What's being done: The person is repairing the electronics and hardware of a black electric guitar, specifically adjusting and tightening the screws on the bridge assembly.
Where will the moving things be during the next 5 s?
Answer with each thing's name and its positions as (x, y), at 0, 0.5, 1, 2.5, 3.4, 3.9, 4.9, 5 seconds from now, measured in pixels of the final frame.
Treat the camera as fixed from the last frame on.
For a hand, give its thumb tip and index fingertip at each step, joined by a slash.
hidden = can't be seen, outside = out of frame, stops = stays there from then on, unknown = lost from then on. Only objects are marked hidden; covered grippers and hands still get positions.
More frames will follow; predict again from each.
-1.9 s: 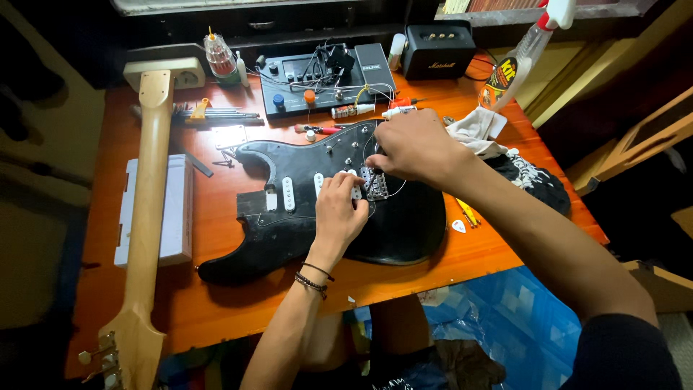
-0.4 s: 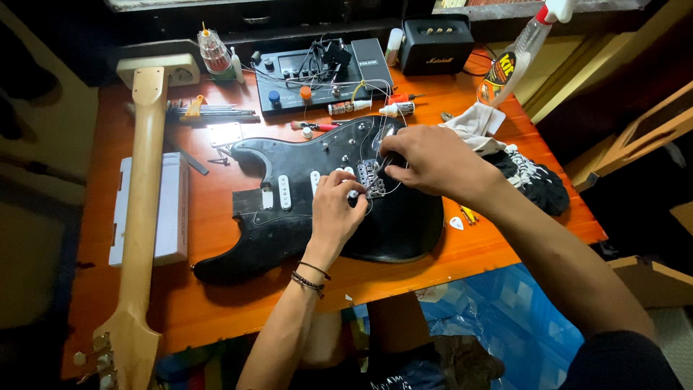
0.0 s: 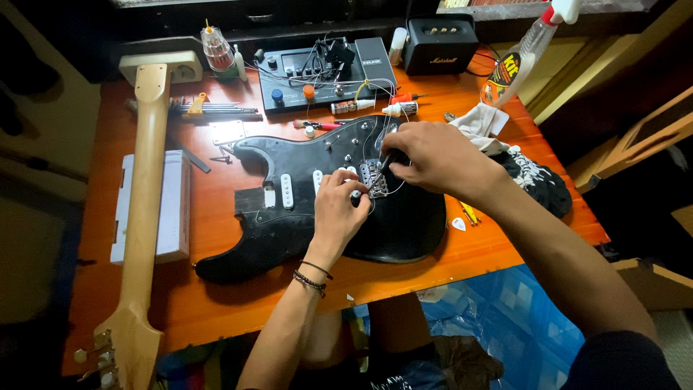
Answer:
black-handled screwdriver: (384, 165) (385, 158) hidden (419, 185) (401, 183) stops
right hand: (390, 167)/(384, 149) (378, 160)/(399, 158) (359, 146)/(389, 145) (399, 193)/(403, 191) (384, 200)/(389, 191) (383, 198)/(387, 190) (390, 196)/(388, 191) (391, 195)/(388, 190)

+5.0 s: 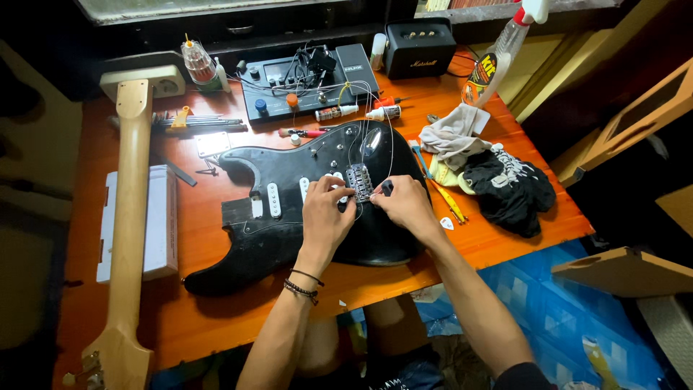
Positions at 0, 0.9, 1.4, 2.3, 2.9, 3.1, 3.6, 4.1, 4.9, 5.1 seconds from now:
black-handled screwdriver: (387, 188) (387, 189) (386, 188) (386, 190) (386, 191) (387, 190) (386, 189) (391, 194) (399, 179) (403, 180)
left hand: (352, 201)/(353, 194) (353, 200)/(353, 194) (354, 200)/(354, 194) (354, 199)/(354, 193) (354, 200)/(354, 193) (354, 199)/(355, 193) (355, 199)/(354, 193) (354, 200)/(354, 194) (352, 204)/(335, 179) (355, 203)/(321, 171)
right hand: (378, 198)/(375, 194) (379, 197)/(376, 194) (378, 196)/(376, 194) (380, 195)/(376, 193) (378, 195)/(376, 193) (378, 197)/(375, 194) (379, 196)/(376, 194) (379, 201)/(381, 195) (380, 185)/(381, 180) (385, 186)/(384, 180)

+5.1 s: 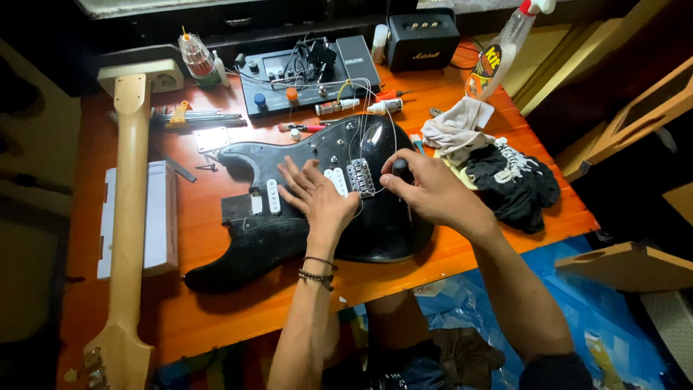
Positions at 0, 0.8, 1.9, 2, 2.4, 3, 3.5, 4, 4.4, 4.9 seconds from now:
black-handled screwdriver: (403, 177) (376, 152) (377, 154) (376, 154) (370, 158) hidden hidden hidden hidden hidden
right hand: (385, 183)/(384, 177) (357, 159)/(358, 152) (359, 160)/(360, 154) (358, 164)/(360, 154) (364, 169)/(360, 158) (342, 155)/(382, 150) (348, 157)/(377, 149) (360, 162)/(362, 145) (354, 160)/(372, 149) (357, 163)/(361, 143)

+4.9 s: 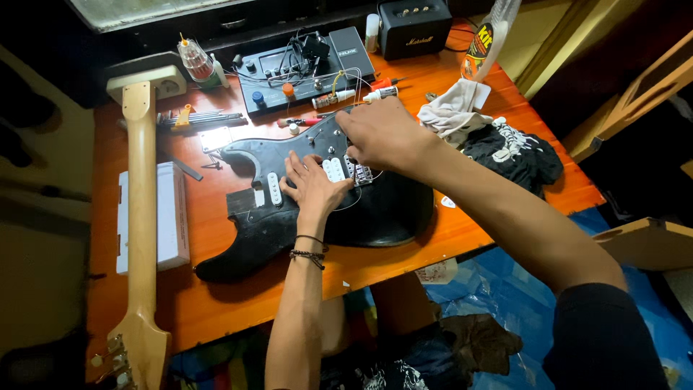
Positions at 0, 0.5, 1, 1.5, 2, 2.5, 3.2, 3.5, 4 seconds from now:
right hand: (347, 150)/(351, 130) (347, 152)/(350, 131) (344, 150)/(354, 136) (329, 148)/(351, 136) (336, 143)/(355, 137) (334, 146)/(353, 139) (348, 142)/(371, 134) (352, 143)/(364, 133) (352, 144)/(360, 129)

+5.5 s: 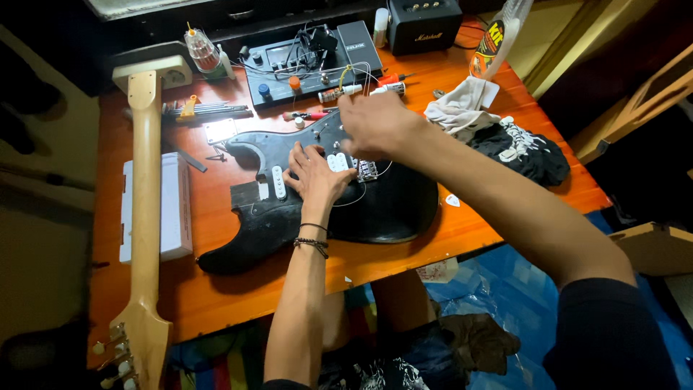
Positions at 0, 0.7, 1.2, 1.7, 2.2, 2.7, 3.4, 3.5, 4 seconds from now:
black-handled screwdriver: hidden hidden hidden (379, 117) (365, 131) (361, 132) (360, 136) (360, 136) hidden
right hand: (346, 141)/(354, 118) (354, 141)/(353, 122) (347, 145)/(353, 124) (372, 132)/(398, 117) (360, 140)/(375, 127) (360, 140)/(369, 127) (359, 145)/(362, 130) (360, 145)/(362, 130) (349, 151)/(360, 129)

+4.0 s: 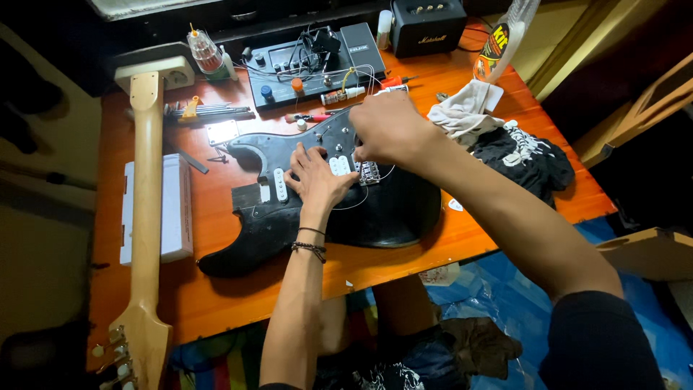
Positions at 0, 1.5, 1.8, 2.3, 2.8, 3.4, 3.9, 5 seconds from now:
black-handled screwdriver: hidden (361, 145) (362, 146) (364, 147) (365, 149) (364, 149) (364, 153) (515, 183)
right hand: (353, 153)/(364, 131) (352, 150)/(374, 140) (356, 154)/(375, 141) (373, 149)/(367, 136) (375, 149)/(364, 135) (372, 150)/(361, 137) (368, 139)/(371, 140) (508, 186)/(517, 177)

